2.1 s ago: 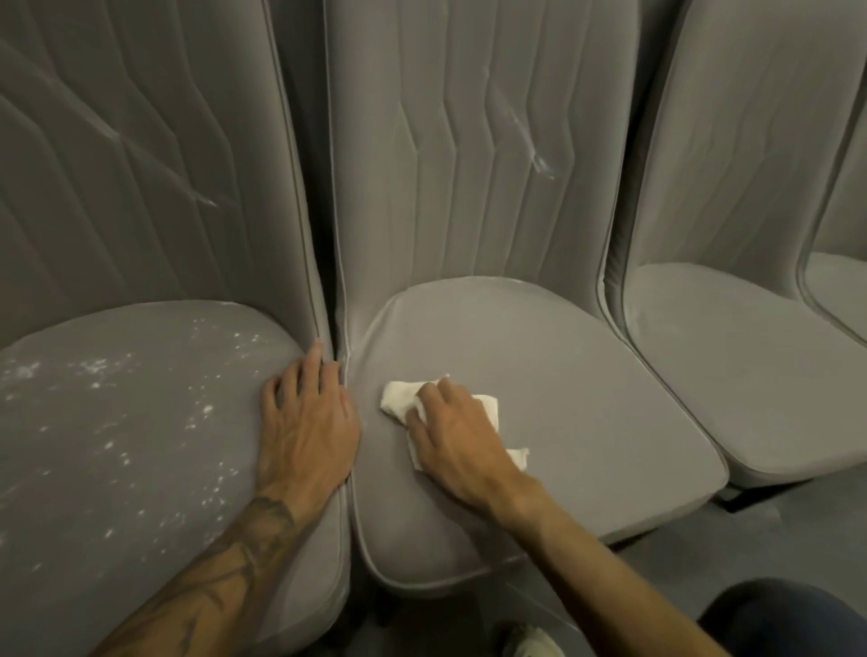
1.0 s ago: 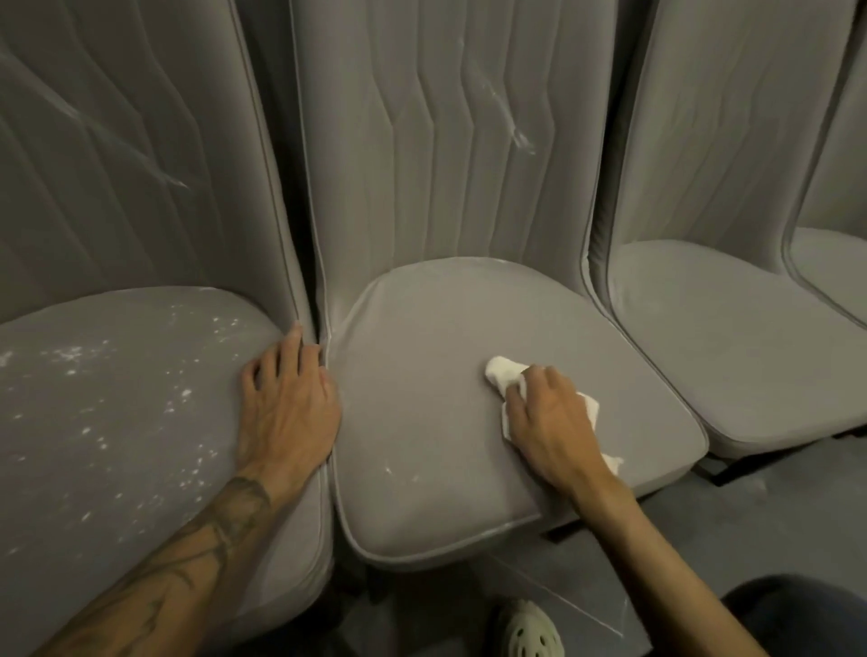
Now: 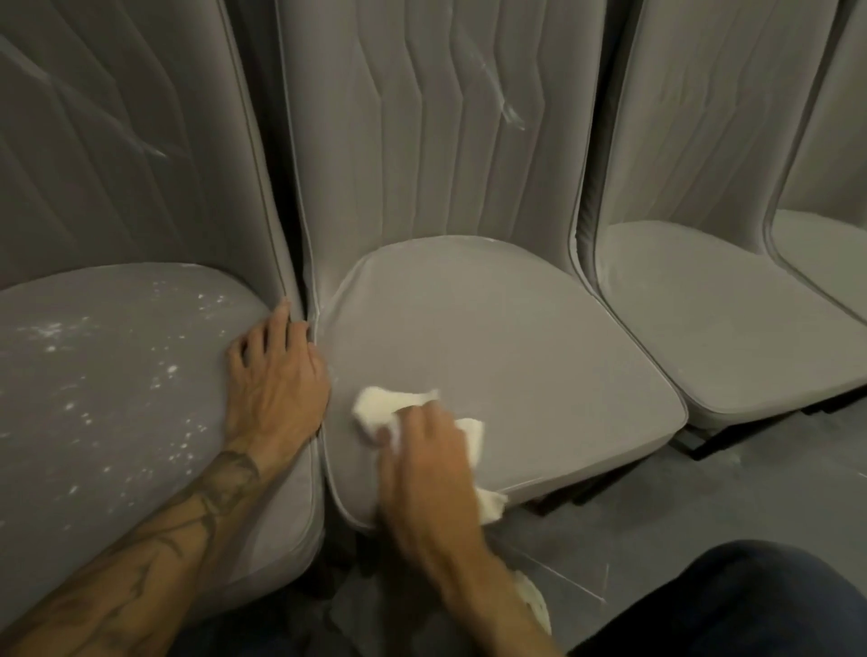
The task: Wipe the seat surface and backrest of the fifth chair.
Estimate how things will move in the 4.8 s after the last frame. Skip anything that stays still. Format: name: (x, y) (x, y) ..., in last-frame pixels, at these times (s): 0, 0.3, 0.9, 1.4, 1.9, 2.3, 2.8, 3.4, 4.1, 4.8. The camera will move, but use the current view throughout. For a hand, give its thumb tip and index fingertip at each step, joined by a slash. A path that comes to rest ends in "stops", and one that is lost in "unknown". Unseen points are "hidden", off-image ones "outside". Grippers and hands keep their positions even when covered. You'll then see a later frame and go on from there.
white cleaning cloth: (417, 428) (509, 400) (413, 354) (363, 331) (372, 415) (365, 416) (385, 472) (386, 416) (545, 278) (438, 243)
left hand: (305, 351)/(297, 335) (309, 351)/(299, 335) (301, 345)/(299, 330) (287, 355)/(284, 313) (280, 359)/(282, 315) (278, 354)/(284, 317) (278, 357)/(285, 321) (288, 342)/(283, 322) (331, 319)/(318, 305) (331, 322)/(315, 302)
right hand: (390, 435)/(392, 441) (485, 394)/(490, 402) (391, 346)/(399, 355) (334, 329)/(346, 331) (333, 431)/(348, 438) (327, 432)/(340, 433) (349, 511)/(359, 506) (356, 422)/(367, 428) (534, 260)/(545, 270) (413, 243)/(411, 242)

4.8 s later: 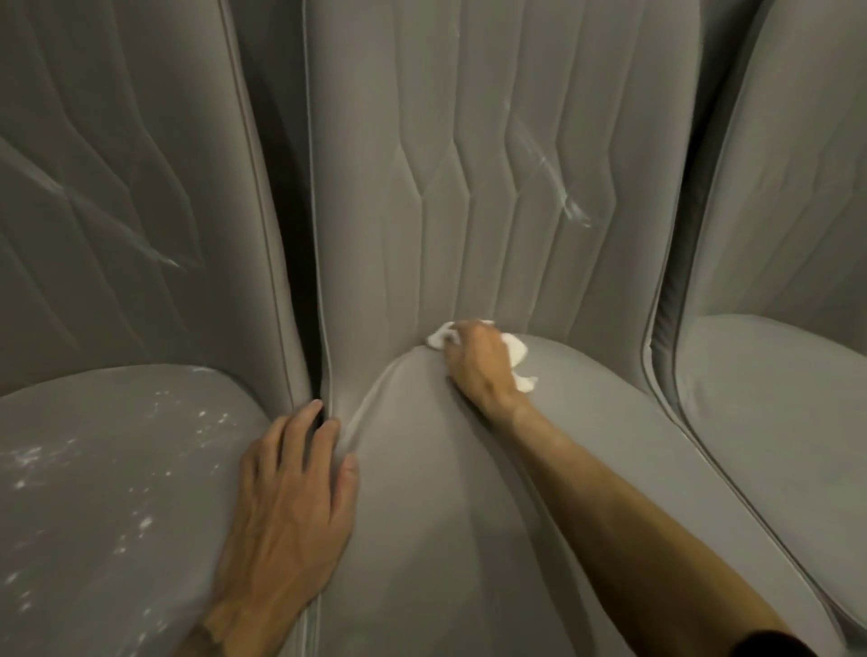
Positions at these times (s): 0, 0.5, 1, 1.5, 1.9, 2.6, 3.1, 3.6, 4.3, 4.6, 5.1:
white cleaning cloth: (480, 345) (443, 360) (420, 389) (411, 398) (402, 403) (361, 584) outside outside (573, 231) outside outside
left hand: (344, 461)/(329, 427) (341, 461)/(325, 429) (339, 461)/(324, 431) (325, 461)/(326, 427) (310, 468)/(321, 428) (305, 472)/(319, 424) (333, 477)/(328, 455) (338, 496)/(333, 469) (379, 259)/(363, 197) (390, 145)/(368, 76) (392, 150)/(371, 77)
right hand: (451, 347)/(449, 342) (408, 355)/(416, 354) (396, 400)/(374, 404) (390, 413)/(371, 418) (382, 416)/(363, 426) (344, 623)/(326, 626) outside outside (567, 246)/(569, 239) outside outside

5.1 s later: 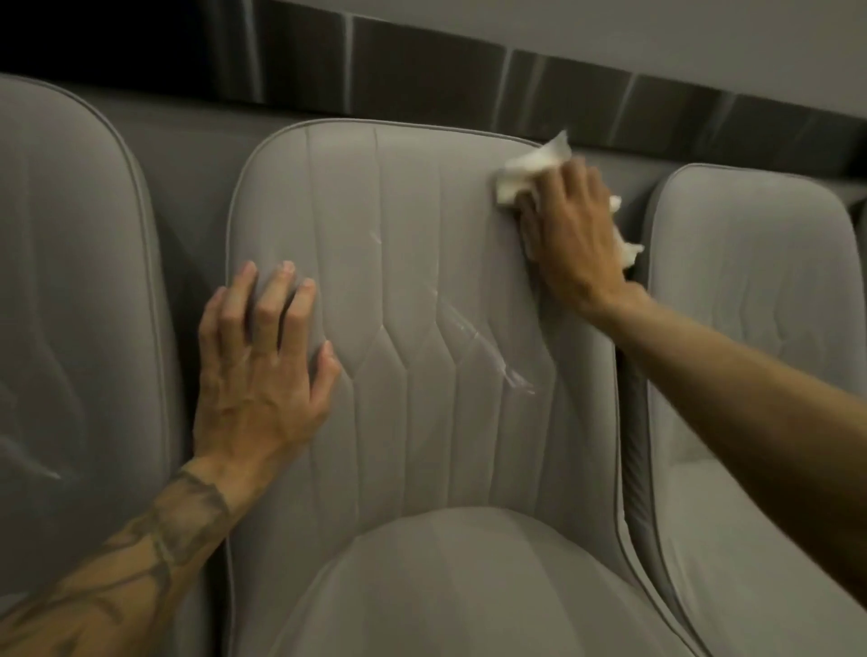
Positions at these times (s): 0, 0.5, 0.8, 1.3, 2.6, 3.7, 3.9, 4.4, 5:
white cleaning cloth: (553, 187) (553, 191) (548, 314) (535, 379) (510, 410) (503, 241) (511, 195) (501, 307) (465, 428)
left hand: (317, 341)/(295, 280) (316, 340)/(296, 282) (317, 343)/(294, 285) (318, 343)/(294, 284) (313, 358)/(295, 287) stops
right hand: (527, 199)/(543, 193) (528, 185)/(541, 186) (511, 344)/(516, 329) (513, 410)/(504, 396) (487, 443)/(472, 424) (464, 249)/(475, 243) (474, 187)/(485, 187) (465, 318)/(475, 318) (439, 460)/(434, 449)

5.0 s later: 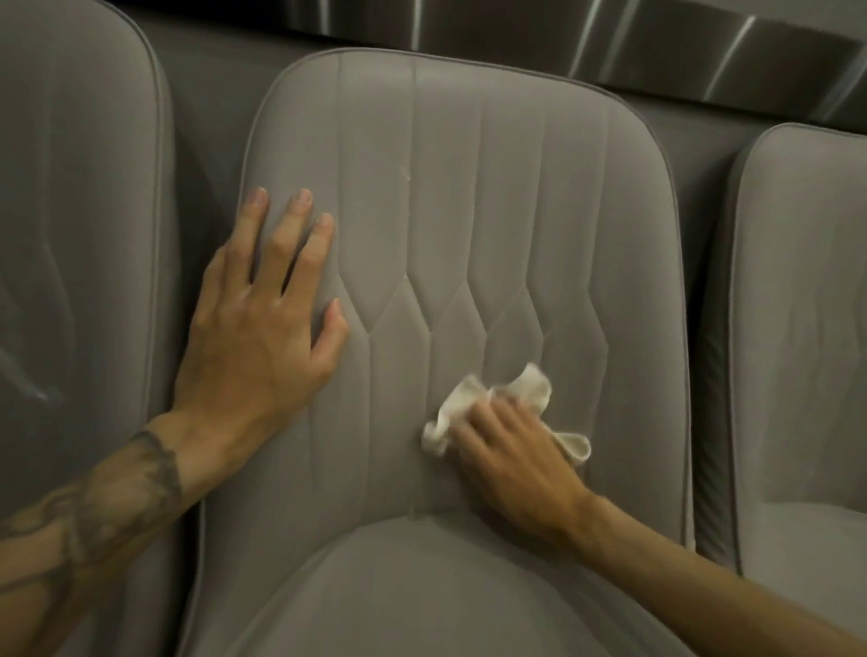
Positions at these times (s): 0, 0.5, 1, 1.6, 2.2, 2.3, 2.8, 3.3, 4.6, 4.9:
white cleaning cloth: (496, 413) (503, 372) (485, 302) (467, 272) (470, 155) (477, 143) (478, 260) (438, 335) (399, 169) (322, 190)
left hand: (325, 300)/(310, 213) (325, 301)/(310, 214) (327, 299)/(312, 213) (327, 298)/(312, 213) (324, 299)/(310, 212) (324, 300)/(311, 214) (325, 298)/(310, 214) (322, 300)/(308, 214) (239, 299)/(220, 222) (232, 297)/(219, 229)
right hand: (462, 448)/(458, 434) (463, 403)/(459, 384) (438, 324)/(449, 321) (424, 298)/(439, 293) (425, 160)/(446, 160) (430, 140)/(450, 142) (435, 265)/(450, 269) (398, 359)/(411, 354) (350, 172)/(374, 178) (278, 205)/(299, 212)

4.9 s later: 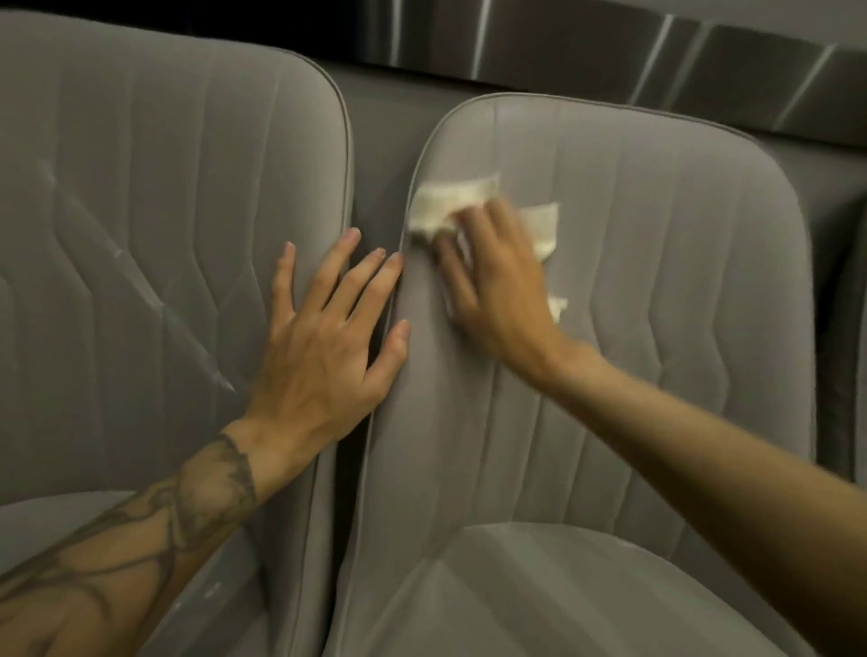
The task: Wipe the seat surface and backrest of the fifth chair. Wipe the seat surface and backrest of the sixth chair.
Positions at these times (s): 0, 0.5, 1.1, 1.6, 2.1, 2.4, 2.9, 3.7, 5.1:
white cleaning cloth: (482, 225) (449, 285) (430, 454) (439, 426) (407, 501) (434, 423) (680, 594) (560, 549) outside
left hand: (398, 315)/(386, 254) (375, 328)/(376, 290) (330, 380)/(320, 302) (331, 391)/(324, 306) (332, 388)/(325, 307) (332, 390)/(325, 306) (333, 471)/(320, 395) (319, 606)/(331, 535) outside
right hand: (446, 237)/(455, 242) (413, 300)/(419, 293) (382, 488)/(388, 473) (403, 446)/(411, 432) (378, 528)/(386, 523) (414, 435)/(417, 442) (646, 565)/(652, 574) (514, 529)/(512, 530) outside

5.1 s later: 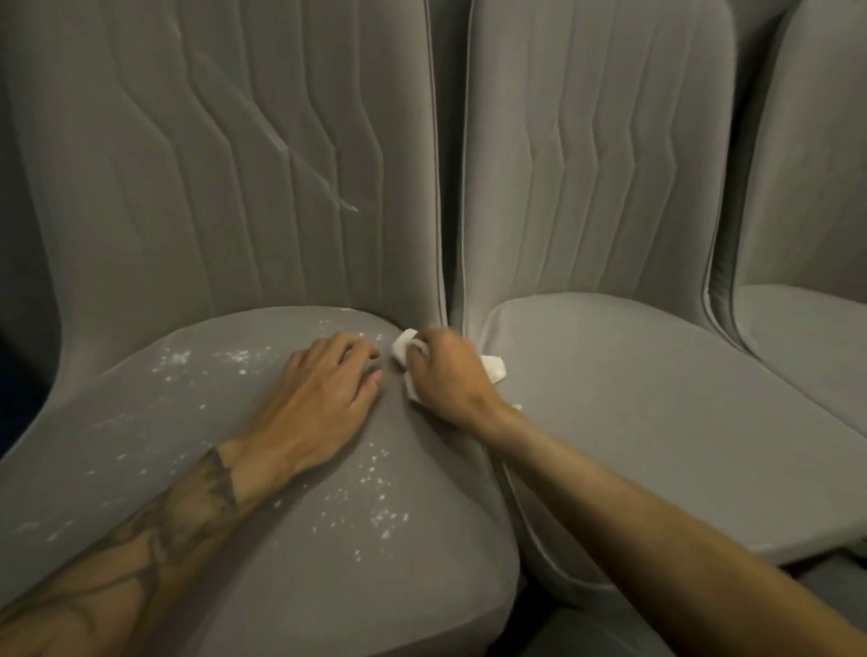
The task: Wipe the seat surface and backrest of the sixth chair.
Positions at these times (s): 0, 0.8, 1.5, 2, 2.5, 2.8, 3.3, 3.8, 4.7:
white cleaning cloth: (444, 363) (405, 349) (334, 341) (299, 340) (329, 345) (312, 365) (313, 391) (371, 372) (377, 369)
left hand: (376, 371)/(374, 362) (233, 379)/(236, 375) (174, 353)/(180, 356) (166, 355)/(170, 361) stops
right hand: (416, 345)/(417, 354) (373, 329)/(381, 327) (300, 329)/(312, 331) (264, 335)/(278, 338) (298, 343)/(312, 342) (274, 362)/(289, 363) (282, 393)/(300, 393) (351, 371)/(362, 369) (356, 363)/(374, 365)

